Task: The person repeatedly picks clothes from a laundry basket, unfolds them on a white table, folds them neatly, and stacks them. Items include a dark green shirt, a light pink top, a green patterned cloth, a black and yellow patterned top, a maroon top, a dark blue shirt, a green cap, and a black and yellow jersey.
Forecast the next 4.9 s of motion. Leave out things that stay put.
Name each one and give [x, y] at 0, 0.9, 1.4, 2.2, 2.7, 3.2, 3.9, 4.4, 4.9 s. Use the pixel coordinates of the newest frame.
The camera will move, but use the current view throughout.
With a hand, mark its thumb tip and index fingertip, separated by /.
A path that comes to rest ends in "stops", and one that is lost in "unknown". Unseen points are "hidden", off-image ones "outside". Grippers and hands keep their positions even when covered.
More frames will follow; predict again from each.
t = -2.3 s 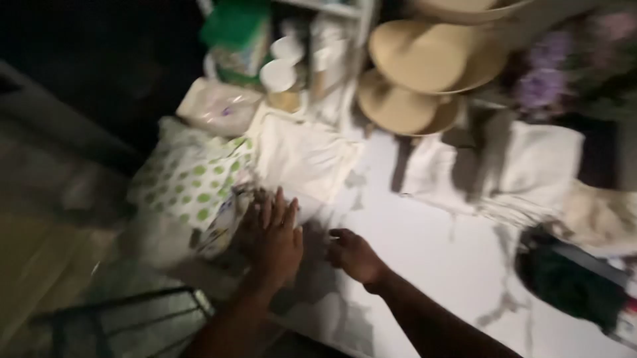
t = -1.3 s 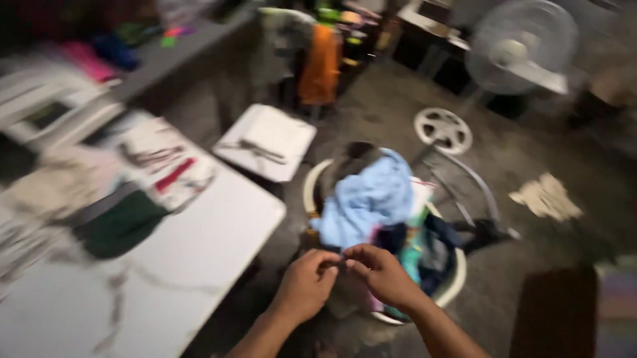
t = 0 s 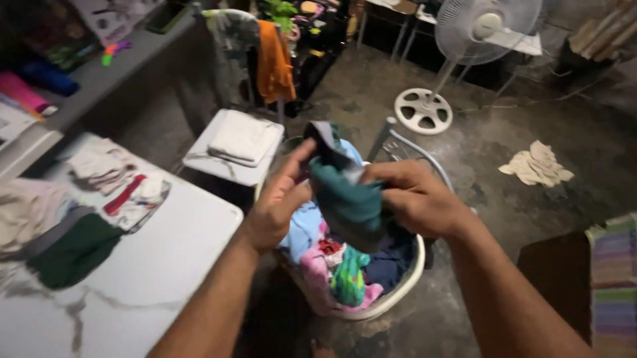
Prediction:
dark teal briefs with grey waistband: [346, 194] outside outside outside outside outside outside outside [75, 346]
left hand: [314, 187]/[316, 144] outside outside outside outside outside outside outside [31, 355]/[48, 328]
right hand: [376, 198]/[361, 199] outside [59, 352]/[33, 332] outside outside [32, 294]/[25, 290] [121, 337]/[120, 337] outside outside

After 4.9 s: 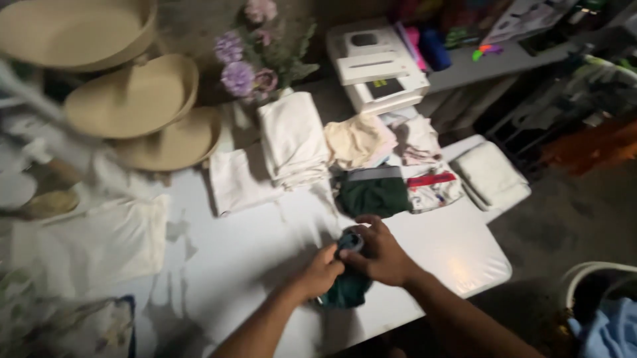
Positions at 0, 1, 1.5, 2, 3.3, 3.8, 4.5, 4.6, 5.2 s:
dark teal briefs with grey waistband: [346, 273] [378, 189] [366, 191] stops
white shorts with pink floral print: hidden hidden hidden hidden outside outside [509, 232] [459, 230] [291, 261]
left hand: [341, 265]/[354, 252] [367, 202]/[348, 176] [485, 290]/[484, 277] outside outside outside [437, 198]/[436, 171] [384, 199]/[385, 175] [251, 273]/[238, 260]
right hand: [344, 256]/[346, 232] [421, 191]/[436, 175] [580, 312]/[605, 309] outside outside outside [604, 217]/[588, 219] [539, 200]/[522, 202] [337, 252]/[337, 231]

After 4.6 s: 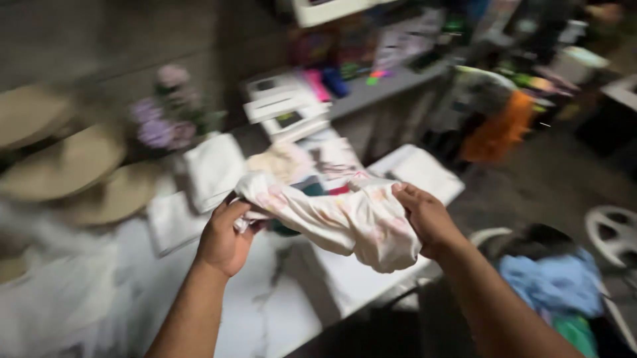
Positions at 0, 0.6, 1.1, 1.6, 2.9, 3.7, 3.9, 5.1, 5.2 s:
white shorts with pink floral print: [333, 221] [228, 284] [226, 271] [177, 243] [153, 246] [122, 245] [111, 229] [230, 287] [227, 290]
left hand: [257, 205]/[259, 186] [191, 302]/[180, 293] [202, 319]/[203, 313] [80, 261]/[84, 265] [151, 219]/[134, 194] [71, 209]/[83, 202] [79, 214]/[86, 212] [214, 287]/[189, 302] [216, 286]/[209, 277]
right hand: [397, 185]/[390, 190] [270, 267]/[267, 248] [255, 292]/[255, 291] [254, 196]/[245, 206] [126, 185]/[125, 180] [109, 201]/[100, 188] [120, 209]/[107, 192] [245, 281]/[256, 270] [246, 281]/[257, 275]

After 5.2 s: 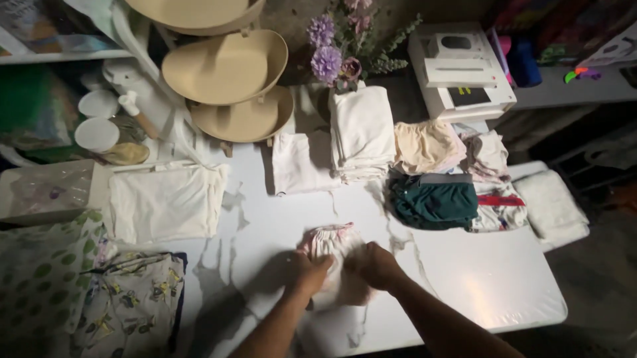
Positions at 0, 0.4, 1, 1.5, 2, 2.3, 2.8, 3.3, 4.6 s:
white shorts with pink floral print: [336, 263] [363, 269] [504, 229] [589, 181] [579, 176] [544, 150] [496, 179] [498, 171] [491, 170]
small folded pale pink garment: [486, 153] [486, 153] [486, 153] [492, 150] [501, 148] [513, 147] [510, 140] [472, 153] [486, 149]
left hand: [332, 257]/[321, 242] [345, 227]/[363, 242] [480, 196]/[486, 200] [501, 145]/[471, 143] [518, 141]/[486, 139] [515, 142]/[509, 135] [518, 127]/[500, 138] [471, 157]/[437, 149] [619, 353]/[605, 334]
right hand: [357, 261]/[366, 257] [373, 258]/[367, 258] [600, 229]/[520, 205] [611, 178]/[580, 173] [581, 180]/[562, 178] [547, 158]/[523, 151] [487, 192]/[496, 194] [509, 194]/[500, 190] outside

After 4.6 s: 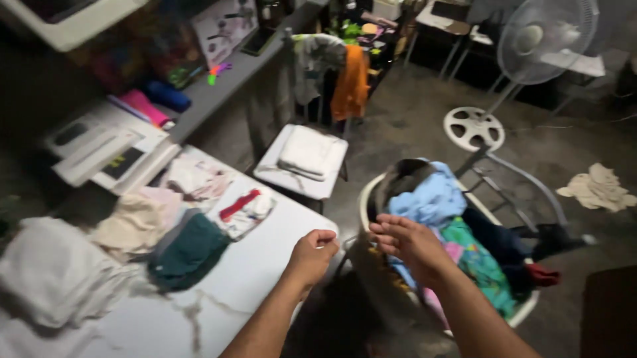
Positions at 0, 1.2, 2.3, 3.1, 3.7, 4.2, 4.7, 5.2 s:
green patterned pants: [480, 266] [485, 288] [330, 315] outside outside outside outside hidden
left hand: [339, 245]/[335, 236] [455, 283]/[463, 269] [246, 269]/[278, 245] outside outside outside outside unknown
right hand: [383, 227]/[379, 219] [462, 262]/[477, 236] [319, 279]/[332, 293] outside outside outside outside outside

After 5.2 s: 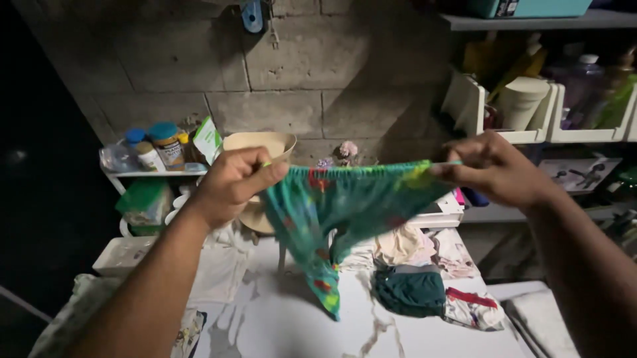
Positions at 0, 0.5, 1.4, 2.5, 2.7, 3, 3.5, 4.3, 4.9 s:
green patterned pants: [343, 214] [356, 252] [364, 263] [415, 195] [413, 179] [417, 173] [450, 192] [447, 212] [394, 274]
left hand: [282, 166]/[263, 184] [303, 169]/[309, 165] [348, 166]/[341, 189] [365, 258]/[365, 259] [353, 231]/[362, 228] [363, 206]/[373, 205] [405, 276]/[394, 242] [313, 261]/[312, 268] [265, 301]/[249, 290]
right hand: [436, 169]/[464, 186] [400, 162]/[409, 159] [345, 153]/[347, 134] [409, 56]/[426, 67] [439, 29]/[458, 33] [452, 11]/[484, 9] [453, 48]/[460, 35] [585, 82]/[627, 88] [555, 201]/[567, 217]

